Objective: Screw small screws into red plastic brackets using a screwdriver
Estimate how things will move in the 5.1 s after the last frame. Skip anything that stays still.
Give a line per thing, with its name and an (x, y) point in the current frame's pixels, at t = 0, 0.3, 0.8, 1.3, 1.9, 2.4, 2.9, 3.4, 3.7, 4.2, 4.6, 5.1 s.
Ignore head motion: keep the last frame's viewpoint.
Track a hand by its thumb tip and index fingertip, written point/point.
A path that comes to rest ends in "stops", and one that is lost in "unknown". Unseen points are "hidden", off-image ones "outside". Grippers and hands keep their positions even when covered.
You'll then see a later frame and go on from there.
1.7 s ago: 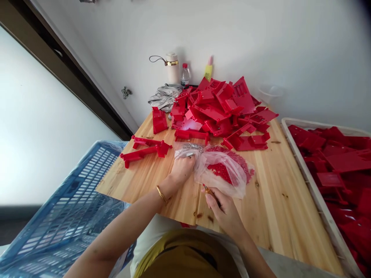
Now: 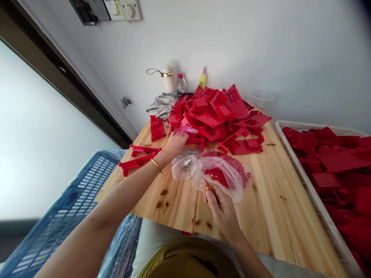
small screwdriver with amber and black handle: (210, 189) (207, 187) (194, 182) (192, 181) (186, 186) (190, 212) (223, 198) (233, 201) (220, 199) (213, 198) (213, 190) (209, 193)
long red plastic bracket: (192, 141) (185, 142) (187, 161) (189, 167) (187, 167) (140, 181) (141, 165) stops
left hand: (184, 143)/(187, 140) (175, 146)/(178, 143) (181, 175)/(181, 167) (182, 179)/(183, 173) (179, 181)/(180, 175) (128, 185)/(133, 181) (186, 177)/(190, 174) (212, 177)/(215, 179) (209, 181)/(209, 180) (206, 190)/(208, 188) (174, 157)/(176, 154) (188, 165)/(189, 164)
right hand: (208, 191)/(201, 187) (204, 188)/(198, 185) (189, 182)/(186, 182) (191, 183)/(189, 188) (185, 181)/(185, 190) (184, 213)/(185, 226) (221, 199)/(214, 203) (233, 200)/(224, 203) (218, 201)/(212, 202) (210, 200)/(204, 200) (210, 195)/(206, 189) (206, 197)/(202, 192)

